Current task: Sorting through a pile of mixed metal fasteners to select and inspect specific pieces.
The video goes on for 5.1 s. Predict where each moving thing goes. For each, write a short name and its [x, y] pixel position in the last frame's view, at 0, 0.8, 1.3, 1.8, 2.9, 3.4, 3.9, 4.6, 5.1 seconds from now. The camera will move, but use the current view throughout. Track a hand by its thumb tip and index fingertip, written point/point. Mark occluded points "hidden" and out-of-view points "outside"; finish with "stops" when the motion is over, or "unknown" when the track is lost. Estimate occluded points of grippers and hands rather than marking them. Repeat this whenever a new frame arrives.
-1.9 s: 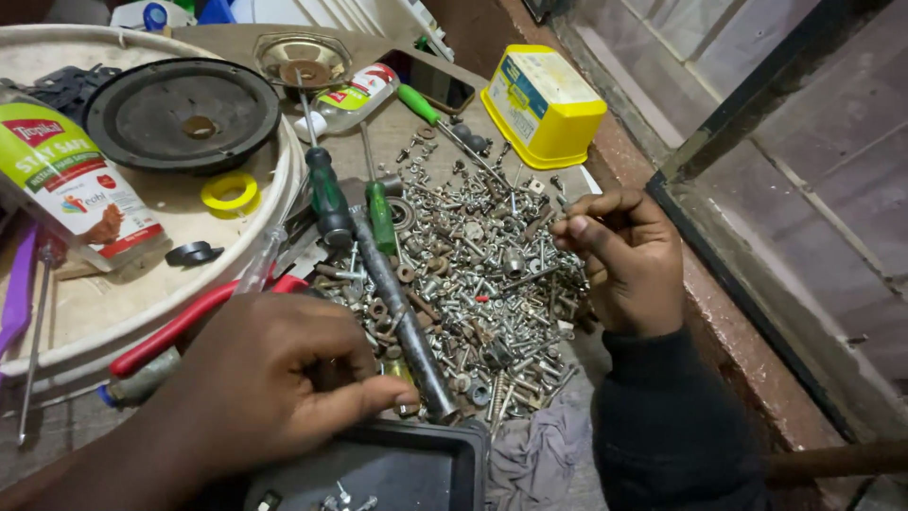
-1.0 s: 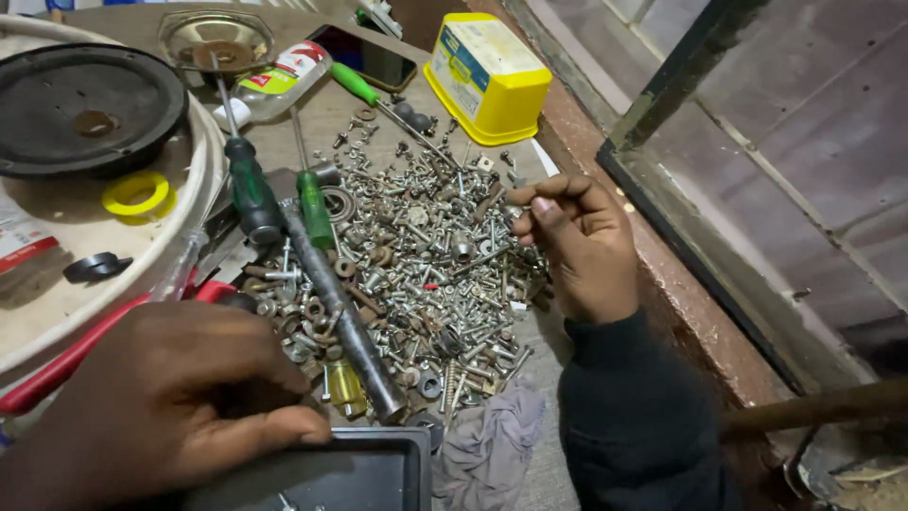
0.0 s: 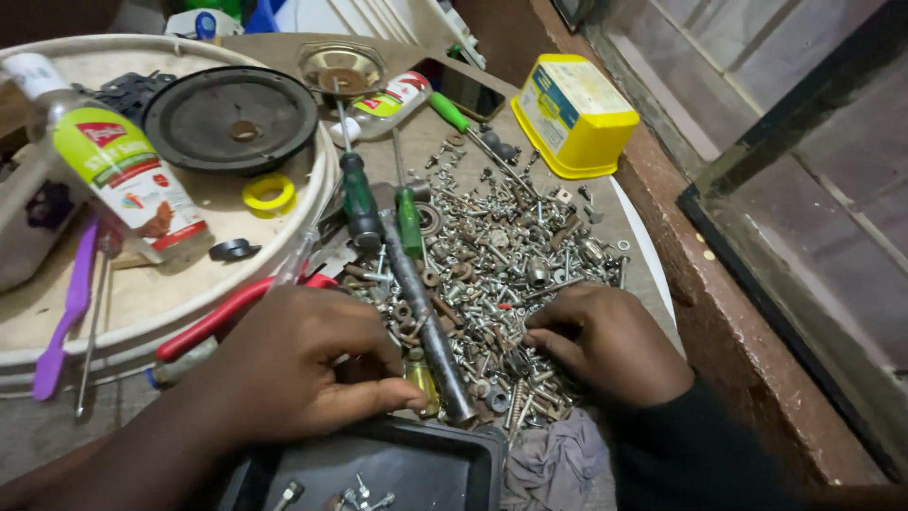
short silver bolt: hidden [354, 250] [373, 268] [376, 268] [384, 284] [389, 284] [387, 284] [389, 286] [388, 291]
left hand: [420, 404]/[396, 387] [358, 269]/[351, 242] [375, 290]/[365, 272] [376, 289]/[365, 270] [382, 302]/[378, 287] [389, 301]/[377, 290] [388, 305]/[381, 288] stops
right hand: [522, 340]/[529, 332] [373, 246]/[368, 255] [383, 276]/[369, 257] [395, 271]/[379, 247] [404, 270]/[390, 256] [396, 293]/[394, 277] [404, 275]/[399, 284] [397, 298]/[393, 278] [400, 269]/[421, 314]

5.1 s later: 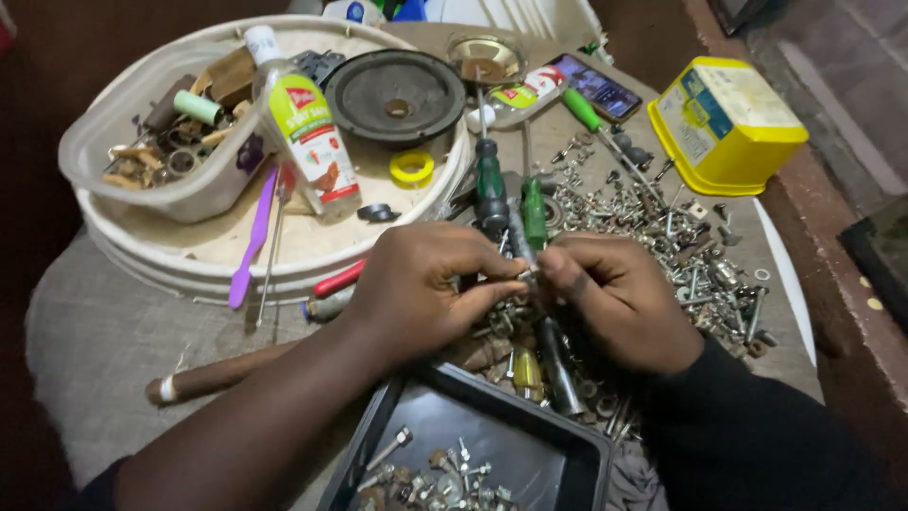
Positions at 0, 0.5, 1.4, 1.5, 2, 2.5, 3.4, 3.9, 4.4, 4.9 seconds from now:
right hand: [547, 254]/[551, 302] [536, 282]/[532, 273] [534, 282]/[532, 269] [534, 281]/[531, 276] [535, 281]/[535, 272] [545, 272]/[566, 309] [537, 270]/[549, 300] [539, 272]/[536, 289] [534, 273]/[552, 300] [531, 283]/[528, 269]

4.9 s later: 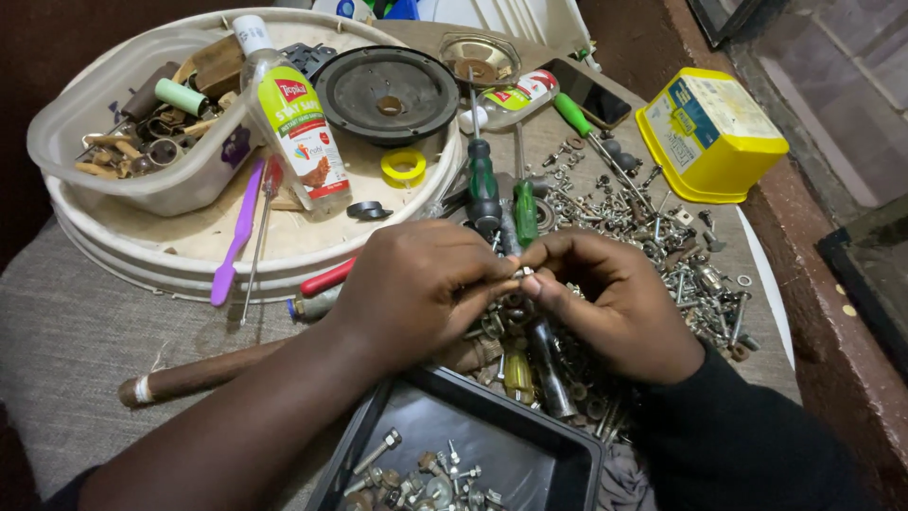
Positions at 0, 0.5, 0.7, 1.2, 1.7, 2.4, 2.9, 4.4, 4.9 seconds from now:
left hand: [516, 285]/[512, 278] [512, 286]/[513, 278] [514, 288]/[512, 283] [517, 273]/[517, 259] [519, 272]/[518, 261] [517, 276]/[519, 262] [516, 278]/[517, 269] [514, 275]/[513, 263] [514, 283]/[509, 270]
right hand: [526, 283]/[523, 269] [546, 264]/[532, 282] [534, 278]/[525, 274] [539, 271]/[536, 254] [547, 257]/[532, 265] [532, 268]/[526, 278] [531, 279]/[532, 261] [541, 266]/[533, 275] [530, 269]/[523, 282]

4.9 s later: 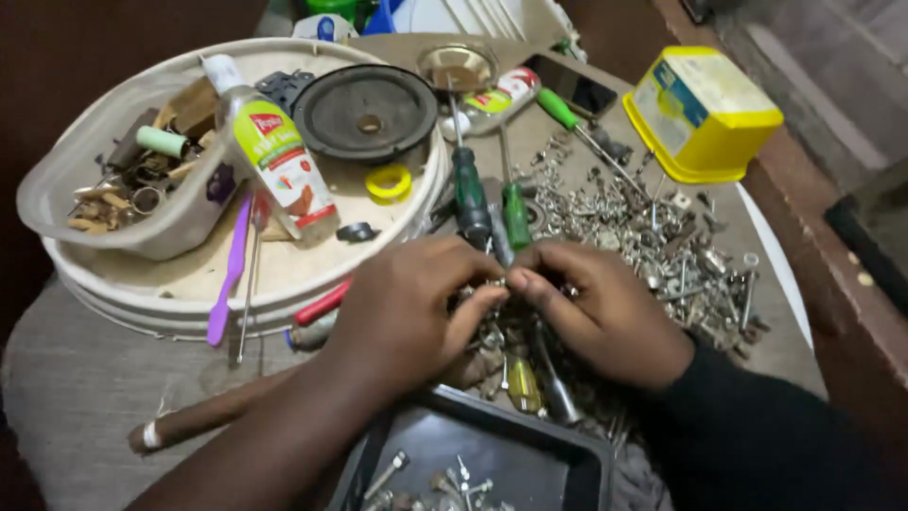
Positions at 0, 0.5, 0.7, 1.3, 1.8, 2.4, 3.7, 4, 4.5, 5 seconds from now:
short silver bolt: [505, 284] [501, 285] [506, 283] [507, 283] [505, 282] [511, 280] [506, 282] [509, 280] [491, 311] [475, 338]
left hand: [502, 293]/[496, 281] [502, 296]/[492, 287] [501, 291]/[496, 282] [501, 291]/[492, 281] [498, 291]/[494, 273] [495, 288]/[494, 275] [498, 289]/[493, 272] [492, 291]/[491, 271] [486, 284]/[487, 265] [479, 277]/[475, 261]
right hand: [517, 278]/[513, 291] [513, 287]/[508, 283] [516, 297]/[527, 286] [524, 266]/[538, 299] [517, 279]/[518, 287] [518, 296]/[518, 260] [520, 277]/[504, 275] [508, 299]/[498, 267] [513, 308]/[513, 298] [493, 348]/[492, 320]

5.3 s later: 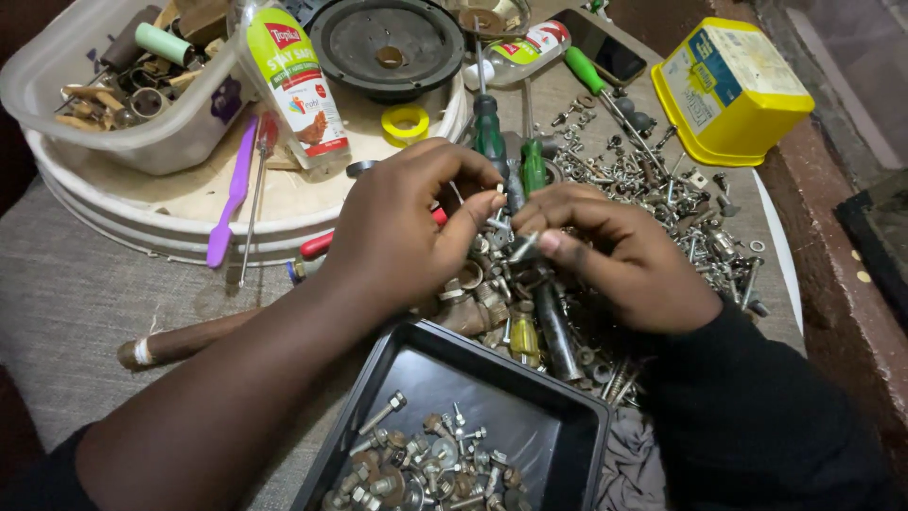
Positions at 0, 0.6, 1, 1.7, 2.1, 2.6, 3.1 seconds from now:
short silver bolt: [524, 248] [545, 201] [540, 207] [537, 227] [507, 219] [475, 211] [487, 187]
small metal nut: [499, 189] [521, 205] [522, 205] [522, 212] [486, 176] [472, 173] [473, 171]
left hand: [492, 198]/[493, 184] [520, 215]/[518, 198] [520, 216]/[521, 197] [520, 226]/[520, 201] [483, 189]/[483, 169] [465, 182]/[464, 169] [471, 181]/[469, 169]
right hand: [542, 241]/[516, 233] [573, 202]/[555, 196] [574, 203]/[555, 221] [563, 211]/[549, 211] [564, 208]/[554, 194] [482, 222]/[498, 209] [499, 219]/[494, 198]

